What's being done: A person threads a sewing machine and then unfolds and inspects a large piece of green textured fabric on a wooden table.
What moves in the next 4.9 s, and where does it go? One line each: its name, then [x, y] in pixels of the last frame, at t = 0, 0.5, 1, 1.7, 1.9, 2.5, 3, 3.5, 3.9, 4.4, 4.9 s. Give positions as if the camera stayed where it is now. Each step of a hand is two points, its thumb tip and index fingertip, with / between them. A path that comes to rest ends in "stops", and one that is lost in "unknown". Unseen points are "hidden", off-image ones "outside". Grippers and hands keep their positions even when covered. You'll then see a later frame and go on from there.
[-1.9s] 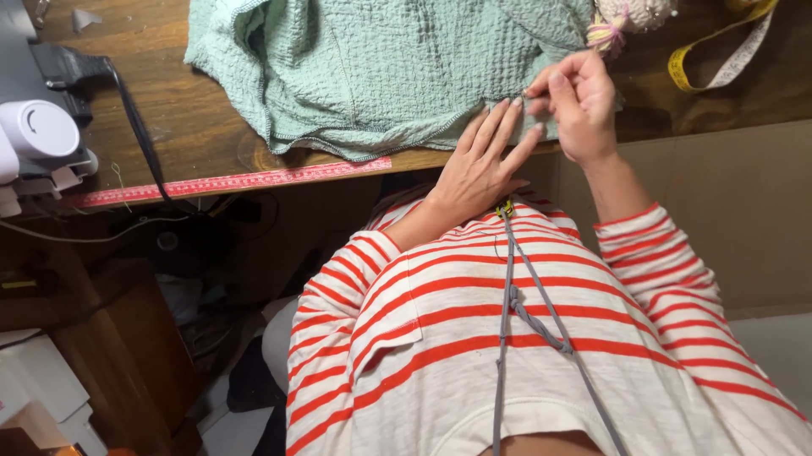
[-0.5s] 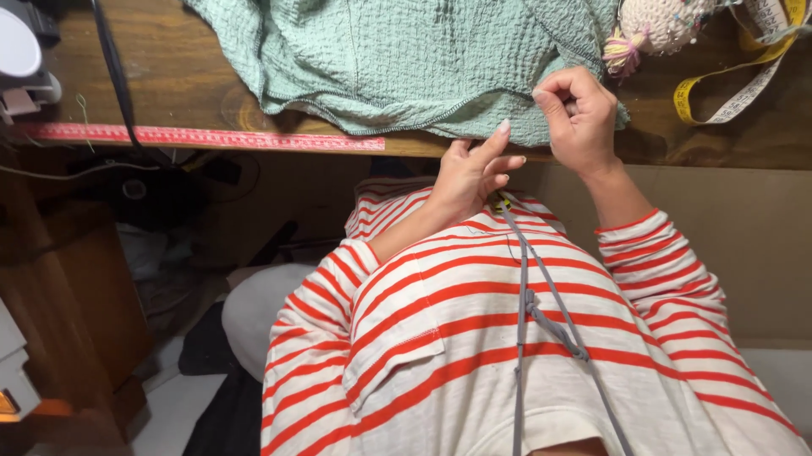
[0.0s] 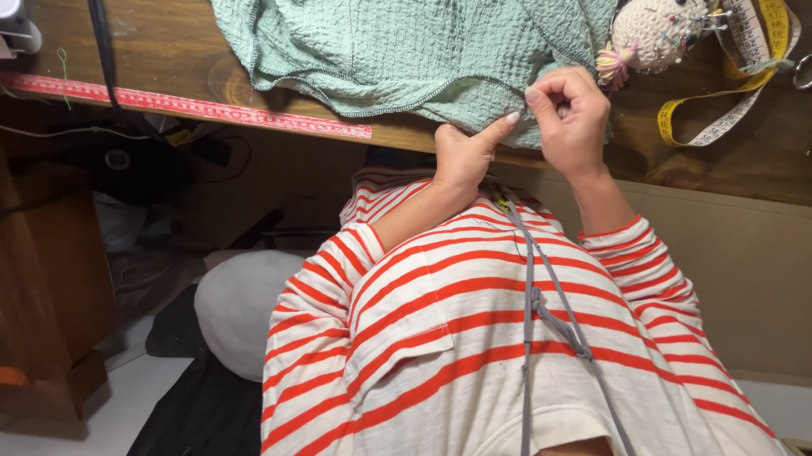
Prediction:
green textured fabric garment: [419, 61] [423, 55] [417, 56] [417, 53] [417, 49] [416, 42] [413, 44] [411, 43] [414, 45] [410, 35] [389, 36]
left hand: [515, 116]/[501, 121] [517, 112]/[496, 131] [515, 110]/[510, 111] [536, 118]/[502, 130] [527, 117]/[514, 118] [513, 112]/[503, 113] [509, 113]/[503, 103] [502, 117]/[498, 107] [406, 122]/[387, 113] [413, 101]/[401, 88] [400, 125]/[380, 102]
right hand: [532, 86]/[536, 96] [549, 86]/[550, 96] [547, 86]/[551, 95] [538, 81]/[542, 86] [533, 81]/[538, 83] [531, 77]/[535, 80] [524, 82]/[528, 88] [526, 85]/[526, 79] [534, 96]/[533, 81] [454, 114]/[479, 87] [433, 134]/[441, 122]

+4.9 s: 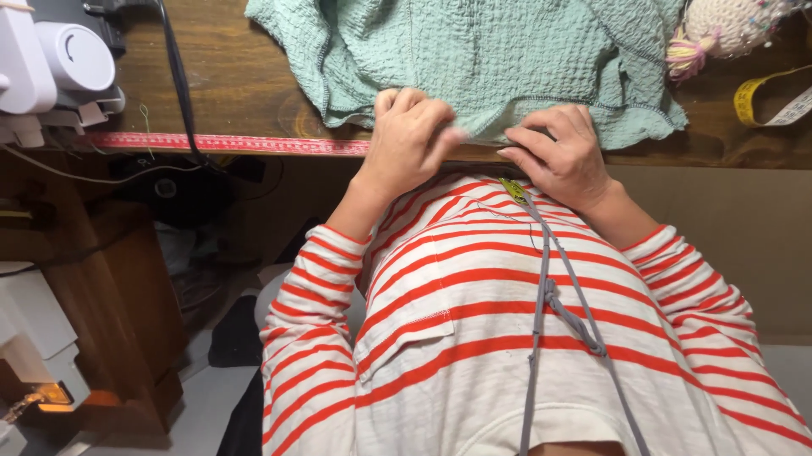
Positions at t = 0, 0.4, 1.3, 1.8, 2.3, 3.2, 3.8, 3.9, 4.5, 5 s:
green textured fabric garment: [472, 66] [469, 69] [472, 65] [471, 57] [481, 84] [481, 84] [481, 84] [481, 84] [481, 84] [500, 91]
left hand: [474, 145]/[451, 124] [496, 136]/[498, 120] [417, 112]/[429, 97] [531, 160]/[558, 130] [526, 186]/[549, 128] [523, 186]/[549, 128] [523, 184]/[549, 126] [523, 185]/[549, 124] [493, 147]/[492, 152] [548, 111]/[518, 139]
right hand: [503, 147]/[511, 135] [518, 143]/[518, 138] [514, 127]/[522, 120] [540, 123]/[538, 112] [742, 37]/[775, 31] [790, 56]/[750, 63] [541, 86]/[549, 92] [538, 88]/[545, 96] [526, 91]/[535, 95] [553, 92]/[560, 96]

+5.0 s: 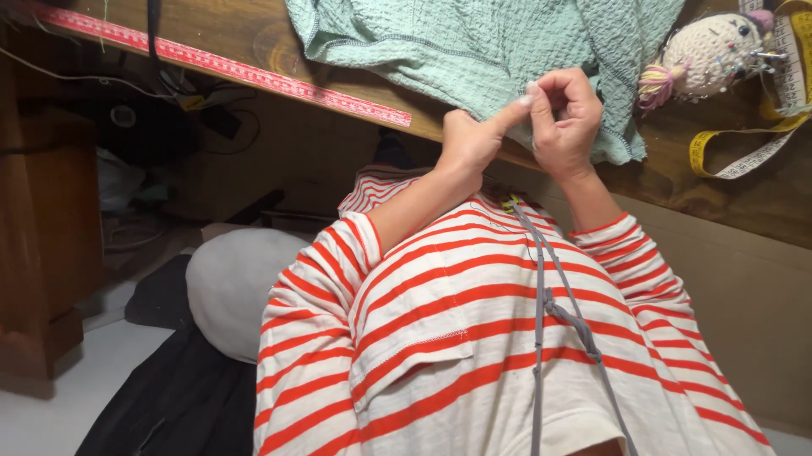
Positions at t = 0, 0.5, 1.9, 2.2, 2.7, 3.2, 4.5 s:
green textured fabric garment: [482, 61] [485, 47] [470, 46] [471, 44] [454, 39] stops
left hand: [525, 101]/[491, 123] [519, 101]/[504, 115] [360, 36]/[357, 52] [319, 65]/[307, 52] [394, 103]/[387, 91] [381, 81]/[374, 73] [390, 104]/[385, 95]
right hand: [533, 84]/[539, 90] [537, 90]/[540, 91] [510, 105]/[526, 87] [467, 115]/[475, 98] [425, 121]/[434, 114] [414, 135]/[416, 114] [382, 45]/[402, 41]

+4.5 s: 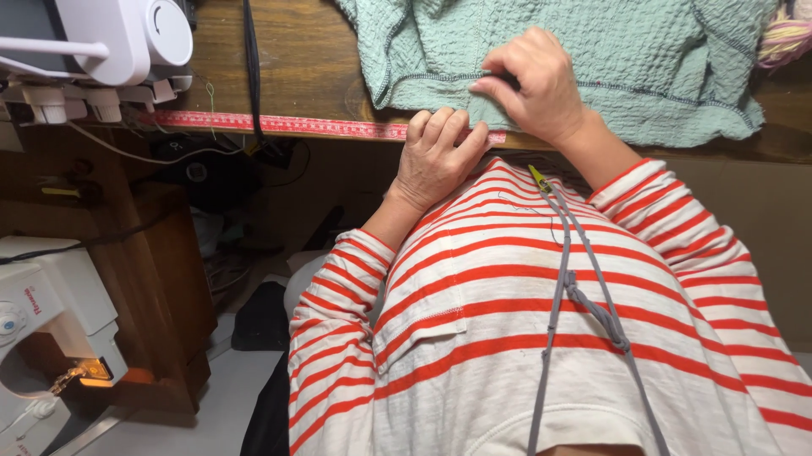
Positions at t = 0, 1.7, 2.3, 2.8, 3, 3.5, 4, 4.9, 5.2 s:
green textured fabric garment: [558, 63] [560, 45] [553, 45] [562, 46] [561, 46] [556, 51] [556, 31] [568, 37] [566, 36]
left hand: [490, 136]/[482, 129] [484, 127]/[473, 115] [470, 105]/[424, 101] [470, 99]/[421, 81] [471, 101]/[420, 80] [461, 98]/[420, 79] [456, 98]/[417, 80] [463, 100]/[432, 75] [464, 100]/[431, 72]
right hand: [471, 80]/[491, 72] outside/[802, 38] [495, 67]/[505, 71] [487, 75]/[500, 79] [486, 72]/[498, 77] [482, 77]/[494, 81] [468, 91]/[484, 94] [466, 66]/[484, 63] [465, 60]/[482, 61]

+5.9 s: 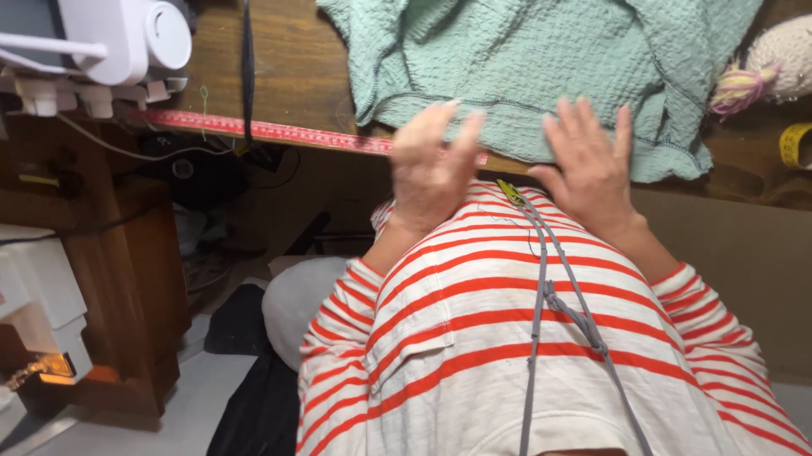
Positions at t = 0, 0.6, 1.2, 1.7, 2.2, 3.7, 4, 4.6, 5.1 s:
green textured fabric garment: [535, 76] [557, 75] [465, 47] [515, 35] [516, 45] [514, 65] [514, 63] [495, 65] [493, 72]
left hand: [479, 143]/[482, 118] [417, 26]/outside [401, 100]/[405, 81] [417, 100]/[394, 63] [413, 190]/[406, 153] [398, 152]/[404, 144] [425, 178]/[404, 176] [329, 103]/[340, 97] [343, 92]/[330, 85]
right hand: [525, 167]/[545, 118] [566, 177]/[581, 128] [531, 89]/outside [590, 60]/outside [598, 63]/outside [435, 107]/[414, 105] [425, 93]/[449, 65] [418, 147]/[402, 123] [381, 118]/[384, 111]

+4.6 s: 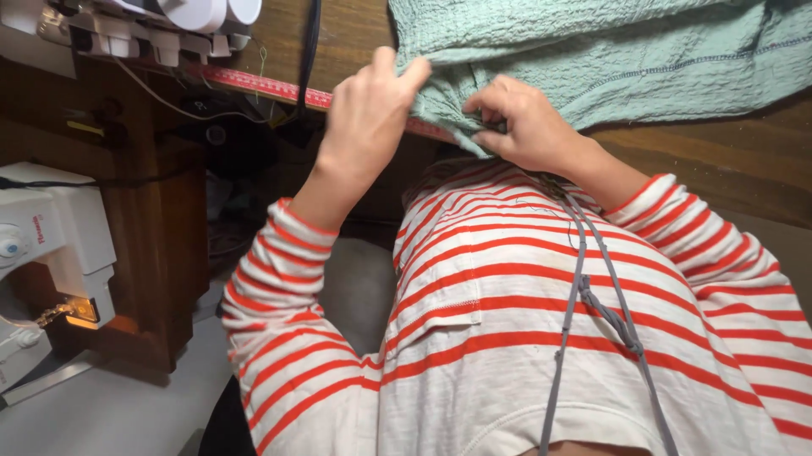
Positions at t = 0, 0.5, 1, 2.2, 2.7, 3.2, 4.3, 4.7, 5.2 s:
green textured fabric garment: [577, 61] [570, 70] [562, 72] [570, 76] [576, 72] [567, 62] [562, 69] stops
left hand: [398, 83]/[411, 77] [411, 74]/[400, 65] [376, 62]/[384, 54] [427, 106]/[392, 64] [499, 85]/[517, 42] [506, 180]/[500, 130] [497, 100]/[478, 102] [522, 169]/[528, 98] [517, 123]/[543, 93]
right hand: [478, 139]/[467, 112] [445, 104]/[449, 98] [514, 91]/[522, 84] [490, 80]/[505, 61] [571, 93]/[567, 59] [541, 128]/[553, 119] [539, 134]/[546, 114] [539, 137]/[544, 126] [580, 136]/[566, 134]

